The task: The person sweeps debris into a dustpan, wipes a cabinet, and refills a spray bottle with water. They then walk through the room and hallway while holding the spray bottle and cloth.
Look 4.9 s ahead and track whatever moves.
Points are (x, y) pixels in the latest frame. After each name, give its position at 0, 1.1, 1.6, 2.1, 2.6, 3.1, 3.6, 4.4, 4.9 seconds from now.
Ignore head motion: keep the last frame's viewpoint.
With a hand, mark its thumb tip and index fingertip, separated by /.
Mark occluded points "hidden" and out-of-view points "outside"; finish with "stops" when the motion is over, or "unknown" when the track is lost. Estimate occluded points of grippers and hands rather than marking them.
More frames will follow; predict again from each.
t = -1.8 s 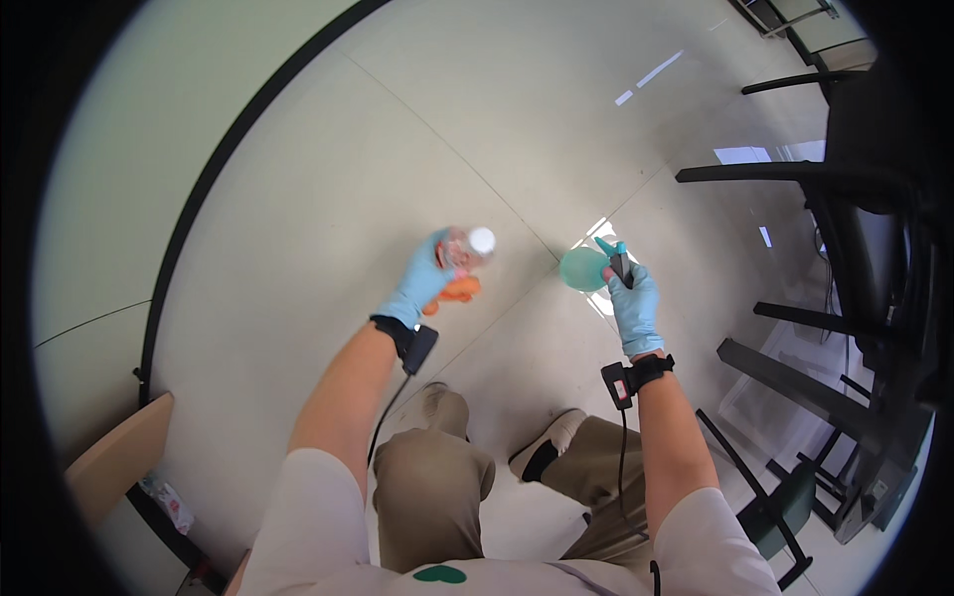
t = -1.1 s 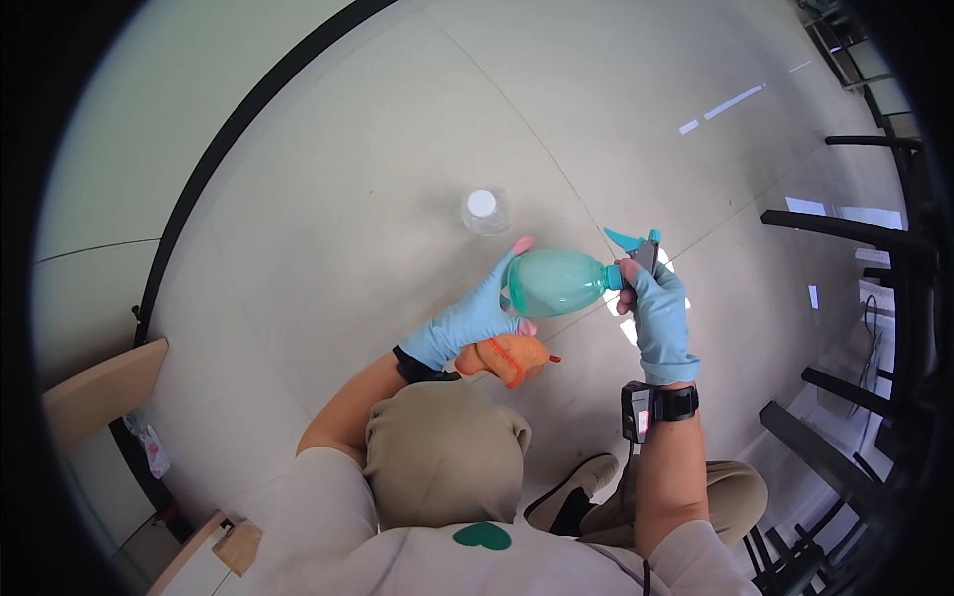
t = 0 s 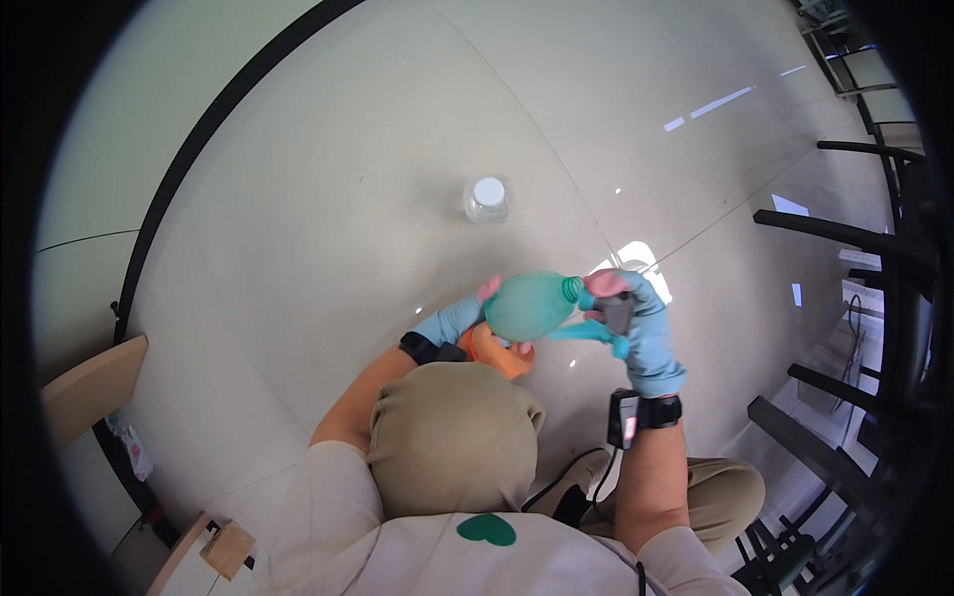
clear plastic water bottle: (487, 201) (492, 199) (450, 287) (450, 279) (451, 292) (440, 291) (456, 281) stops
gray and teal trigger spray head: (616, 317) (618, 293) (681, 281) (634, 280) stops
white bottle cap: (489, 191) (501, 190) (503, 301) (503, 287) (507, 301) (599, 276) (566, 300) stops
orange cloth: (498, 352) (490, 241) (355, 280) (419, 324) (410, 335) (389, 331) (348, 262) (337, 259) (337, 259)
left hand: (496, 272)/(540, 312) (505, 222)/(486, 162) (428, 295)/(463, 253) (441, 291)/(465, 246) (437, 304)/(460, 262) (425, 306)/(449, 260) (431, 289)/(460, 253) (422, 293)/(455, 250) (422, 291)/(455, 249)
right hand: (591, 315)/(601, 279) (596, 305)/(611, 276) (662, 291)/(658, 271) (628, 274)/(651, 273) (505, 300)/(515, 284) (580, 290)/(596, 255) (558, 306)/(565, 282) stops

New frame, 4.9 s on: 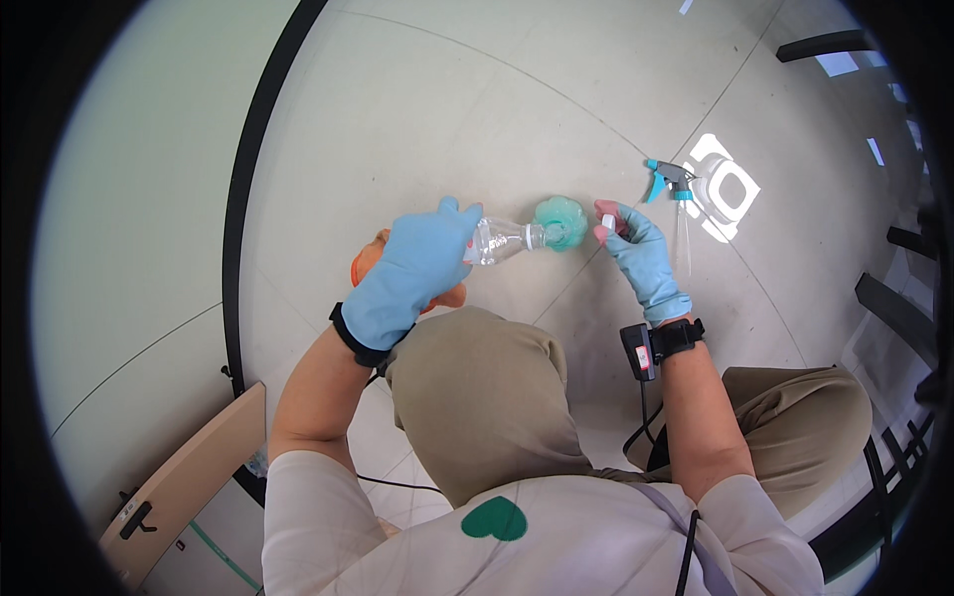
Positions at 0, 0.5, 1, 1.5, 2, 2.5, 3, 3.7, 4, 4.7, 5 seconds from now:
orange cloth: (368, 262) (369, 262) (369, 263) (364, 264) (364, 265) (363, 263) (360, 267) (355, 270) (353, 271) (352, 271) (445, 297)

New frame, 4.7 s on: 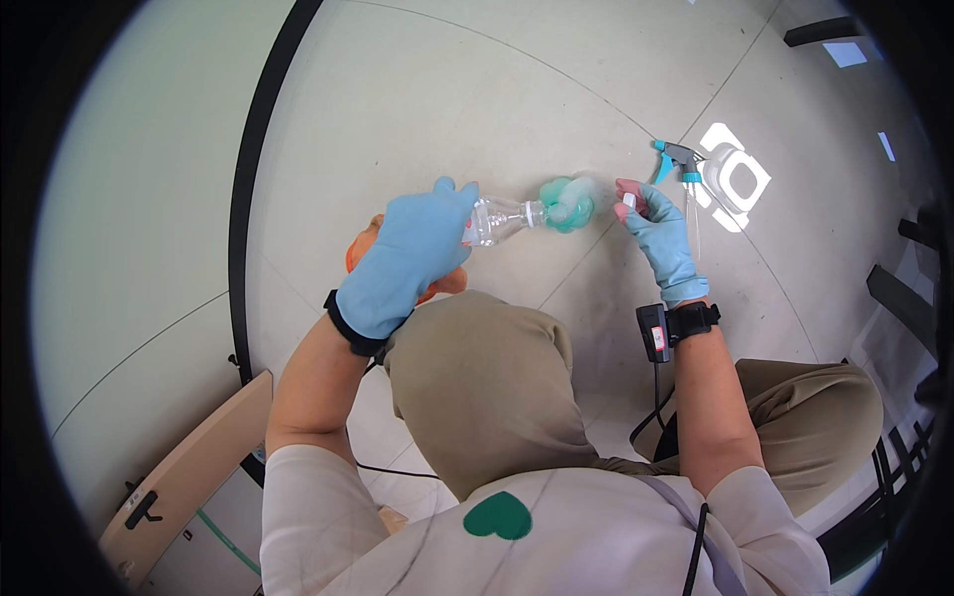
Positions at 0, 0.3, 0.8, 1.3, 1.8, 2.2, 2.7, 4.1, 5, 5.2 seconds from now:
clear plastic water bottle: (480, 222) (488, 222) (464, 190) (473, 196) stops
green spray bottle body: (566, 204) (566, 204) (566, 204) (566, 204) (579, 205) (583, 220) (590, 230) (595, 233) (585, 252) (575, 259)
white bottle cap: (629, 200) (624, 204) (582, 215) (579, 212) (582, 213) (580, 217) (599, 221) (610, 228) (551, 188) (536, 179)
orange cloth: (362, 247) (458, 274) (474, 235) (495, 257) (512, 240) (493, 248) (491, 249) (494, 246) (484, 263) (476, 271)
left hand: (457, 245)/(468, 190) (475, 245)/(482, 191) (474, 209)/(453, 157) (504, 282)/(496, 247) (596, 235)/(561, 171) (579, 250)/(558, 188) (573, 264)/(564, 202) (575, 263)/(568, 199) (569, 281)/(562, 216) (564, 286)/(560, 223)
right hand: (616, 208)/(619, 184) (611, 214)/(611, 185) (583, 227)/(561, 202) (580, 215)/(557, 202) (577, 222)/(566, 203) (578, 222)/(556, 204) (587, 236)/(609, 216) (598, 236)/(611, 215) (591, 253)/(615, 235) (581, 267)/(576, 238)

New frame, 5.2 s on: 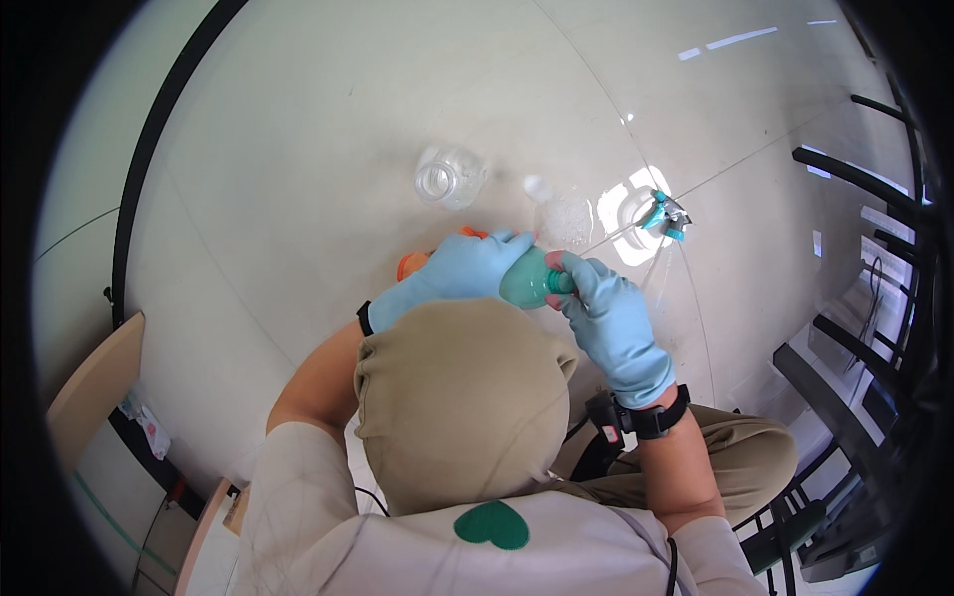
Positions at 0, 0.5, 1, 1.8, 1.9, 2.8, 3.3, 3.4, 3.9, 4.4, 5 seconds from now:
green spray bottle body: (526, 277) (483, 268) (448, 256) (527, 262) (531, 260) (543, 251) (556, 240) (556, 244) (578, 238) (602, 226) (654, 199)
gray and teal trigger spray head: (671, 215) (671, 215) (671, 215) (741, 195) (752, 198) (625, 234) (637, 238) (633, 240) (634, 225) (659, 183) (711, 166)
white bottle cap: (534, 186) (534, 186) (526, 112) stops
orange cloth: (416, 264) (431, 285) (447, 309) (475, 309) (472, 309) (489, 301) (428, 244) (427, 244) (450, 244) (554, 286) (594, 261)
left hand: (515, 307)/(526, 237) (487, 308)/(479, 224) (463, 295)/(443, 219) (522, 300)/(527, 219) (525, 299)/(533, 216) (540, 294)/(552, 212) (551, 278)/(555, 200) (547, 284)/(554, 206) (574, 286)/(574, 202) (601, 276)/(594, 187) (649, 249)/(641, 159)
right hand: (553, 299)/(556, 266) (561, 151)/(556, 111) (528, 125)/(523, 103) (706, 207)/(694, 195) (726, 205)/(705, 180) (589, 253)/(582, 210) (589, 247)/(596, 209) (595, 249)/(595, 210) (589, 245)/(614, 216) (607, 251)/(649, 189) (737, 232)/(715, 205)

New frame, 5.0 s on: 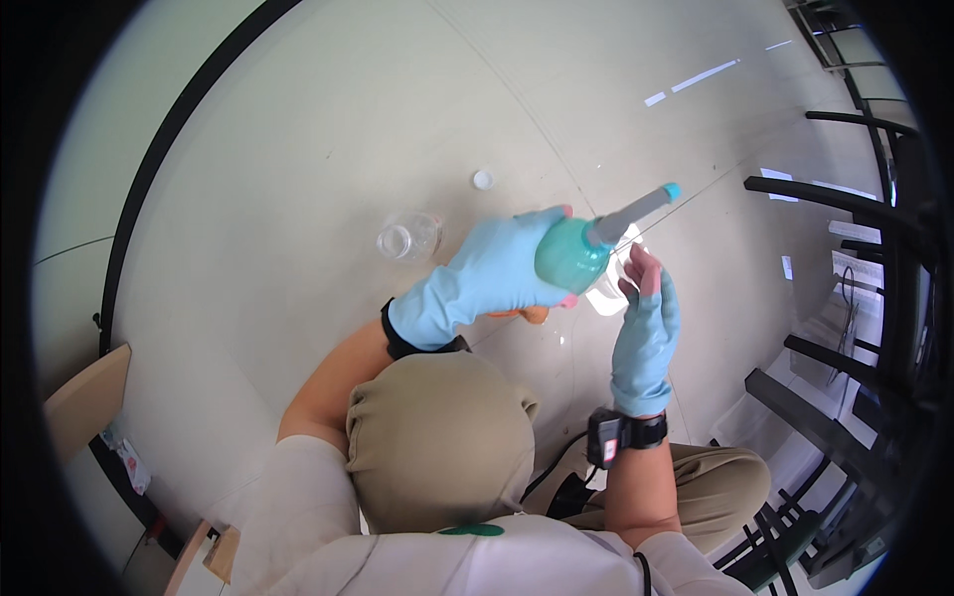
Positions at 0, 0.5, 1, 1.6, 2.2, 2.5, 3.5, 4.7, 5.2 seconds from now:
green spray bottle body: (571, 255) (578, 259) (578, 255) (594, 261) (654, 519) outside hidden hidden hidden
gray and teal trigger spray head: (626, 218) (627, 206) (618, 190) (663, 228) (813, 474) hidden hidden hidden hidden
orange cloth: (523, 314) (534, 318) (540, 314) (484, 253) (502, 543) outside hidden hidden (179, 579)
left hand: (570, 300)/(565, 219) (579, 298)/(573, 224) (581, 297)/(578, 231) (597, 295)/(588, 213) (583, 485)/(600, 448) unknown
right hand: (656, 275)/(640, 252) (706, 291)/(663, 281) (686, 284)/(645, 289) (594, 245)/(658, 199) (774, 526)/(731, 482) unknown

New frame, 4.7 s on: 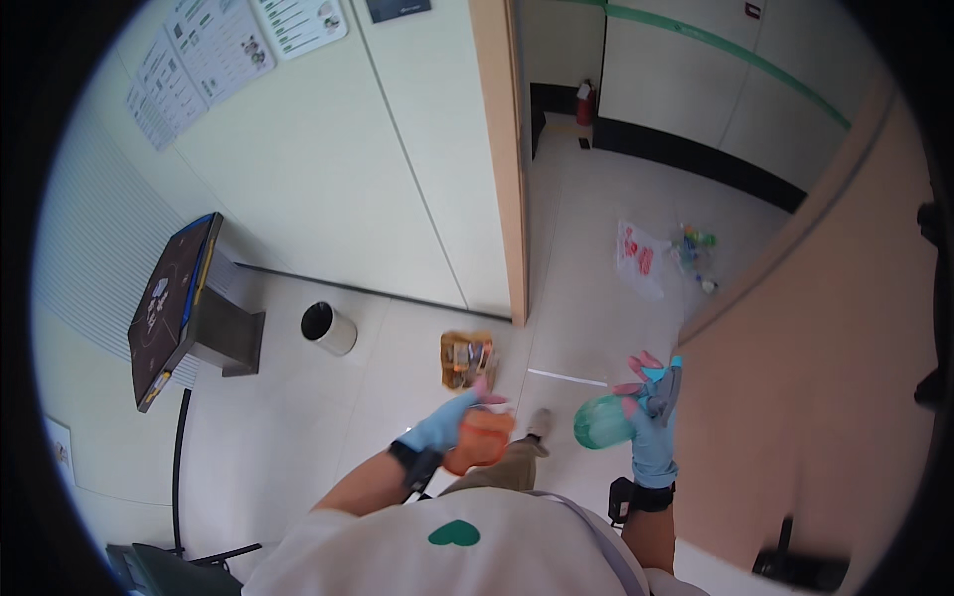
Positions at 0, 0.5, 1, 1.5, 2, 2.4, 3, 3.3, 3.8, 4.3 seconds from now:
green spray bottle body: (605, 422) (659, 216) (575, 131) (492, 82) (410, 80) (357, 81) (283, 107) (258, 119) (214, 154) (194, 179)
gray and teal trigger spray head: (665, 386) (678, 186) (575, 117) (486, 74) (402, 76) (350, 79) (279, 106) (254, 120) (213, 154) (192, 179)
orange cloth: (480, 440) (513, 358) hidden hidden hidden (340, 142) (270, 148) (246, 151) (207, 163) (192, 184)
left hand: (483, 380)/(509, 402) (501, 337)/(501, 340) (536, 277)/(532, 285) (483, 174)/(480, 181) (444, 182)/(444, 189) (336, 140)/(336, 146) (302, 170)/(305, 176) (244, 151)/(241, 156) (211, 155)/(211, 157) (193, 179)/(192, 182)
right hand: (628, 399)/(659, 353) (662, 212)/(665, 194) (571, 134)/(563, 125) (489, 87)/(476, 83) (405, 86)/(395, 85) (353, 87)/(346, 85) (281, 110)/(275, 111) (255, 122)/(250, 125) (213, 151)/(208, 158) (194, 178)/(193, 181)

